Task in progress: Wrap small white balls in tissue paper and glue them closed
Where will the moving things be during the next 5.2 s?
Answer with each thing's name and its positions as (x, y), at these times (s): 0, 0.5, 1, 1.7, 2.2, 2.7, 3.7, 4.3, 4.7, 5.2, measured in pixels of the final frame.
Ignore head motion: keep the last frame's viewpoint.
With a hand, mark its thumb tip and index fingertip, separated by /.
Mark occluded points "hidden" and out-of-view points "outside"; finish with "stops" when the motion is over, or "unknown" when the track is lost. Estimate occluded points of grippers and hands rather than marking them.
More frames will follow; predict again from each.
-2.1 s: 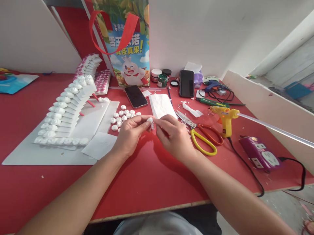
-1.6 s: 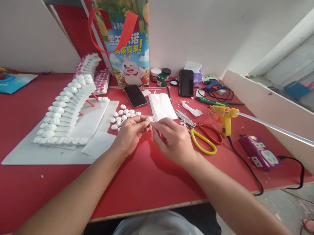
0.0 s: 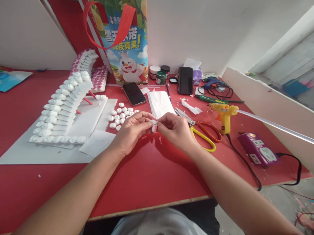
small white ball wrapped in tissue: (154, 124) (154, 123) (150, 118) (148, 115) stops
yellow hot glue gun: (225, 114) (225, 114) (225, 114) (242, 104) (177, 120) (178, 120) (176, 122) (212, 109) (223, 110) (222, 111)
left hand: (155, 122)/(154, 120) (154, 121)/(152, 119) (149, 117)/(146, 114) (149, 115)/(145, 113) (146, 113)/(143, 111) (150, 114)/(147, 113) (149, 113)/(146, 112) (147, 112)/(143, 111) (148, 113)/(146, 112) (148, 114)/(146, 112)
right hand: (158, 126)/(158, 129) (160, 124)/(160, 126) (224, 132)/(235, 144) (221, 110)/(219, 116) (170, 125)/(173, 139) (169, 126)/(177, 141) (168, 127)/(177, 145) (200, 114)/(205, 126) (211, 112)/(217, 117) (221, 130)/(229, 122)

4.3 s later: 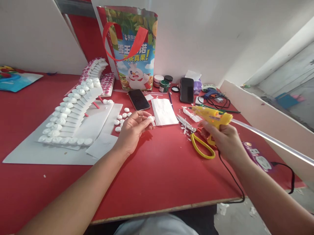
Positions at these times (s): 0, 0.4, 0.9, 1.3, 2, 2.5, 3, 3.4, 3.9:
small white ball wrapped in tissue: (152, 119) (154, 120) (153, 121) (152, 118) (154, 121) (154, 124) (155, 123) (157, 125) (157, 128)
yellow hot glue gun: (213, 119) (221, 120) stops
left hand: (153, 118)/(149, 117) (155, 119)/(151, 118) (155, 120)/(152, 118) (151, 117)/(149, 115) (155, 120)/(152, 118) (156, 122)/(154, 121) (155, 121)/(152, 118) (157, 123)/(155, 121) (158, 125)/(157, 125)
right hand: (201, 122)/(205, 133) (210, 120)/(215, 126) (219, 138)/(227, 130) (161, 128)/(156, 121) (159, 127)/(152, 121) (158, 131)/(151, 126) (162, 123)/(158, 125) (160, 121)/(160, 125) (158, 123)/(160, 126)

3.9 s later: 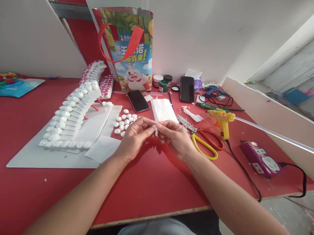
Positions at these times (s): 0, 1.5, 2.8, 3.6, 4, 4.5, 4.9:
small white ball wrapped in tissue: (156, 129) (153, 123) (155, 127) (156, 127) (155, 124) (150, 121) (148, 119)
yellow hot glue gun: (223, 120) (223, 120) (223, 120) (223, 120) (226, 119) (209, 108) (183, 126)
left hand: (156, 127)/(155, 126) (154, 121)/(150, 131) (158, 128)/(160, 126) (157, 125)/(157, 127) (156, 124)/(156, 126) (150, 120)/(150, 121) (149, 118)/(148, 119)
right hand: (156, 124)/(159, 128) (159, 123)/(160, 128) (159, 127)/(158, 130) (210, 134)/(219, 144) (213, 126)/(224, 133) (195, 118)/(194, 118) (175, 127)/(175, 141)

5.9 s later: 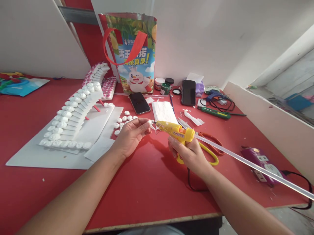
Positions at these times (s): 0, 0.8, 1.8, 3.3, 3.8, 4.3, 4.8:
yellow hot glue gun: (179, 134) (179, 133) (200, 140) (226, 127) stops
scissors with yellow and red handles: (207, 145) (207, 145) (207, 145) (207, 145) (207, 145) (192, 141) (198, 140)
right hand: (169, 137)/(175, 151) (170, 136)/(176, 150) (189, 137)/(184, 148) (216, 137)/(224, 141) (214, 146)/(217, 141) (192, 142)/(195, 147) (161, 130)/(154, 127)

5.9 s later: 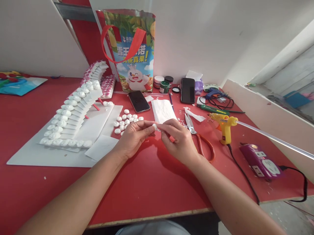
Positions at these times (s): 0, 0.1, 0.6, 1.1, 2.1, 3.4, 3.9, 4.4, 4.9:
scissors with yellow and red handles: (197, 137) (197, 137) (197, 137) (197, 137) (197, 137) hidden (177, 149) stops
left hand: (157, 126)/(157, 125) (157, 126)/(157, 125) (158, 128)/(156, 127) (160, 134)/(158, 132) (156, 127)/(153, 127) (154, 124)/(150, 123) (161, 129)/(155, 125) stops
right hand: (164, 131)/(154, 127) (165, 131)/(154, 127) (164, 132)/(155, 129) (160, 131)/(158, 132) (166, 124)/(165, 127) unknown

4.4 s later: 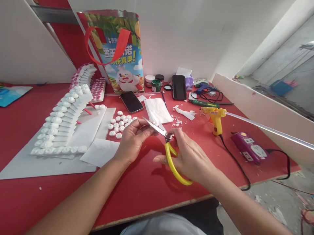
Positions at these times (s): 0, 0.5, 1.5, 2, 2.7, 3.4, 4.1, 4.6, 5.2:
small white ball wrapped in tissue: (151, 126) (153, 126) (156, 128) (156, 127) (155, 129) (157, 127) (152, 125) (154, 125) (156, 128)
scissors with yellow and red handles: (169, 144) (169, 144) (174, 143) (171, 143) (172, 144) (188, 133) (179, 128) (187, 135) (176, 138)
left hand: (156, 127)/(151, 126) (154, 128)/(150, 125) (158, 129)/(155, 126) (158, 127)/(155, 125) (158, 129)/(154, 126) (158, 129)/(158, 124) (153, 125)/(154, 122) (154, 127)/(154, 123) (155, 131)/(155, 126)
right hand: (156, 153)/(170, 140) (157, 151)/(169, 142) (158, 155)/(172, 138) (156, 153)/(170, 139) (161, 151)/(171, 143) (191, 137)/(193, 135) (175, 131)/(174, 123) (191, 139)/(191, 134) (170, 145)/(176, 132)

